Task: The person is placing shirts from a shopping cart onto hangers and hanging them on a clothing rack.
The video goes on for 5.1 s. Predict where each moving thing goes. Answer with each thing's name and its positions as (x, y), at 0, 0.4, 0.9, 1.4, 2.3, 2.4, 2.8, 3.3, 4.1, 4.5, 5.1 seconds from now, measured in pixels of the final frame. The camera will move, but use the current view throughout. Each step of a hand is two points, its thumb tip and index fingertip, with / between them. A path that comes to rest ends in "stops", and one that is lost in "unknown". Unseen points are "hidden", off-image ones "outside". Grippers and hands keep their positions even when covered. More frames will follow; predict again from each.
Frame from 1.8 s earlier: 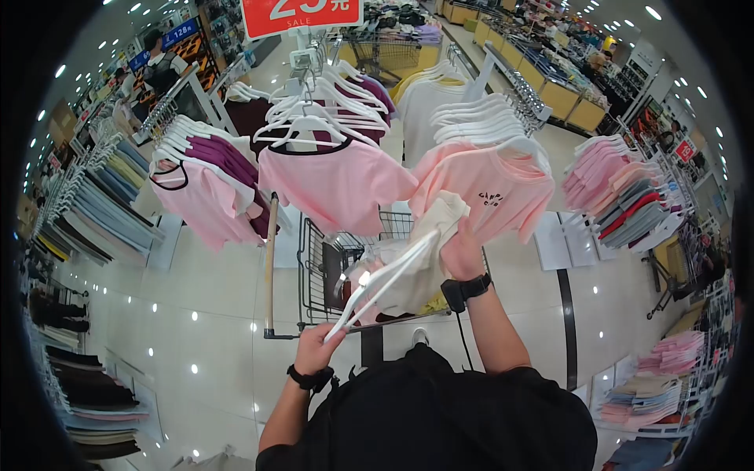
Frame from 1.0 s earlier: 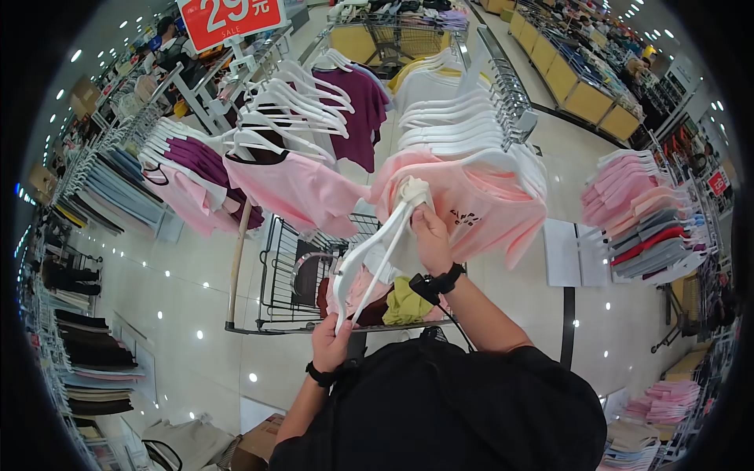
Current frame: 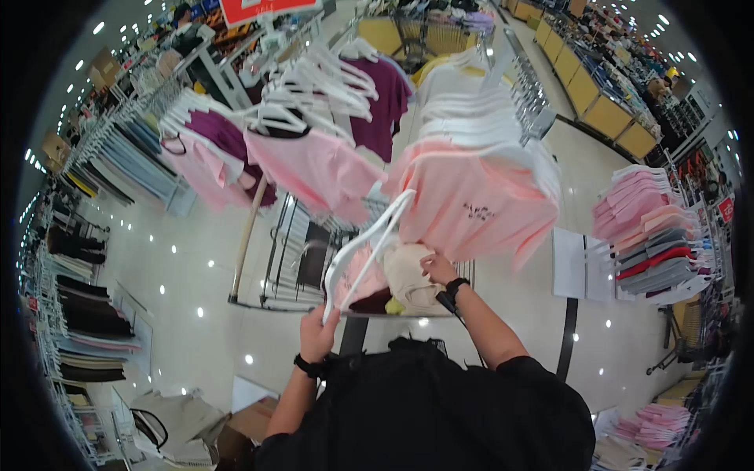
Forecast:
cream printed T-shirt: (409, 276) (410, 276) (407, 266) (397, 263) (378, 283) (338, 292) (340, 304) (367, 319) (420, 307) (416, 295) (351, 263)
white plastic hanger: (359, 247) (335, 299) (356, 304) (369, 291) (323, 263) (316, 251) (336, 244) (391, 254) (441, 290) (441, 273) (377, 225)
left hand: (336, 311)/(334, 317) (321, 332)/(314, 342) (346, 333)/(341, 344) (365, 317)/(361, 331) (262, 296)/(270, 300) (243, 287)/(257, 285) (297, 288)/(313, 280) (327, 305)/(333, 295) (417, 315)/(416, 301) outside (241, 226)/(236, 201)
right hand: (419, 262)/(419, 263) (434, 293)/(436, 290) (411, 292)/(407, 284) (390, 250)/(396, 253) (327, 262)/(336, 257) (316, 265)/(324, 259) (335, 291)/(339, 285) (399, 304)/(397, 294) (477, 306)/(477, 293) (472, 292)/(471, 279) (388, 240)/(394, 229)

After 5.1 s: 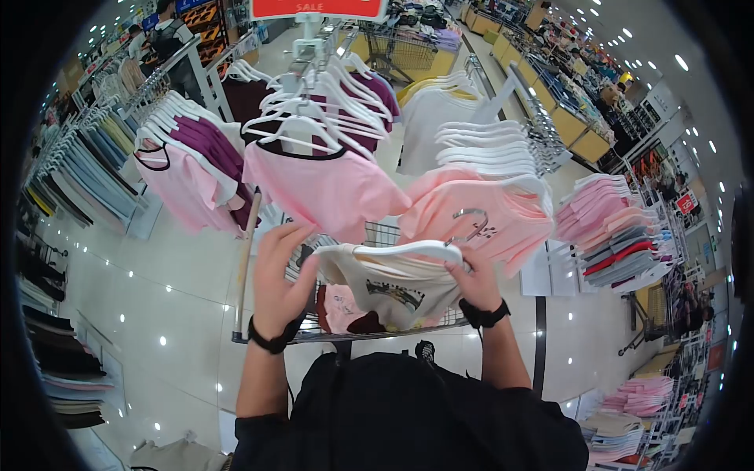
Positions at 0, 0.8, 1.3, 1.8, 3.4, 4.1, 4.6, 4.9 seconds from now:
cream printed T-shirt: (391, 288) (306, 219) (311, 183) (307, 199) (316, 202) stops
white plastic hanger: (412, 250) (307, 141) (305, 120) (300, 131) stops
yellow-green shirt: (404, 312) (404, 312) (404, 312) (404, 312) (397, 311) (416, 336) (418, 338) (400, 321)
left hand: (314, 264)/(308, 234) (251, 160)/(253, 155) (255, 144)/(258, 132) (250, 161)/(250, 156) (352, 372)/(342, 371) (393, 336)/(401, 325) (426, 313)/(435, 297) (412, 318)/(407, 299)
right hand: (447, 265)/(448, 255) (342, 165)/(350, 160) (335, 133)/(345, 135) (327, 148)/(336, 140) (404, 308)/(404, 309) (467, 377)/(454, 379) (530, 359)/(523, 336) (650, 344)/(658, 323)

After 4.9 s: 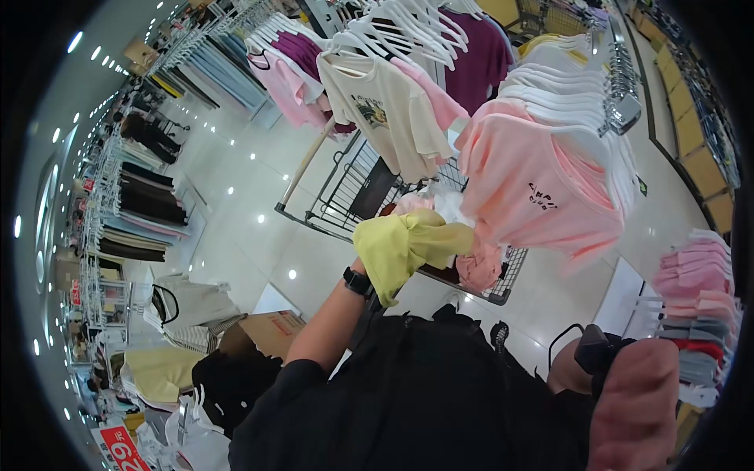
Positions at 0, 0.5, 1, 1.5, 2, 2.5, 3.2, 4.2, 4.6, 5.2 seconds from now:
yellow-green shirt: (403, 247) (400, 239) (383, 202) (347, 189) (373, 164) (385, 189) (457, 267) (387, 230) (343, 187) (311, 92)
left hand: (400, 242)/(410, 223) (397, 223)/(409, 213) (388, 197)/(396, 182) (349, 207)/(368, 201) (350, 179)/(360, 181) (393, 190)/(395, 207) (449, 248)/(450, 231) (386, 206)/(388, 202) (325, 147)/(325, 144) (313, 129)/(316, 125)
right hand: outside (661, 391)/(652, 385) (498, 202)/(503, 184) (380, 176)/(378, 177) (391, 189)/(395, 180) (404, 229)/(417, 216) (454, 260)/(459, 254) (409, 232)/(419, 228) (425, 215)/(426, 209) (400, 46)/(402, 44)

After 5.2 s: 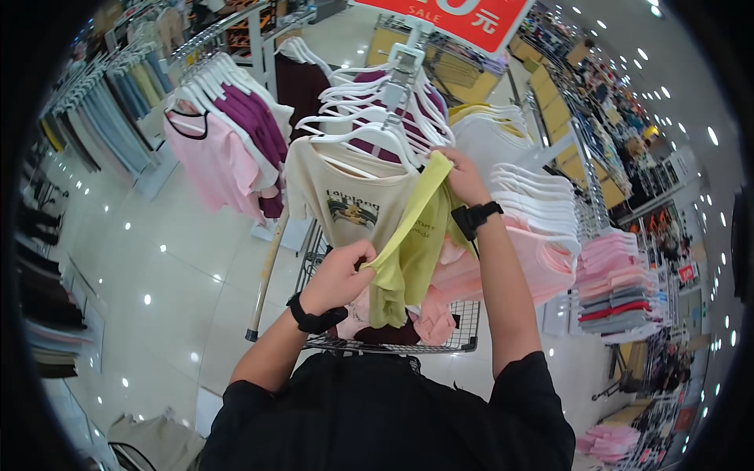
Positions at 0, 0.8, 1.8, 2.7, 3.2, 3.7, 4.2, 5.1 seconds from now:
yellow-green shirt: (410, 241) (440, 269) (467, 363) (434, 387) (366, 391) (354, 392) (410, 389) (473, 379)
white plastic hanger: (379, 120) (522, 209) (490, 362) (443, 376) (375, 380) (367, 386) (423, 387) (483, 373)
left hand: (371, 271)/(370, 264) (387, 248)/(388, 241) (467, 337)/(467, 333) (398, 355)/(400, 346) (315, 366)/(321, 359) (295, 354)/(300, 345) (368, 358)/(367, 352) (445, 383)/(446, 373)
right hand: (439, 161)/(434, 155) (508, 272)/(508, 280) (509, 368)/(518, 372) (465, 393)/(472, 390) (403, 399)/(411, 395) (393, 407)/(402, 405) (447, 402)/(454, 400) (499, 373)/(500, 373)

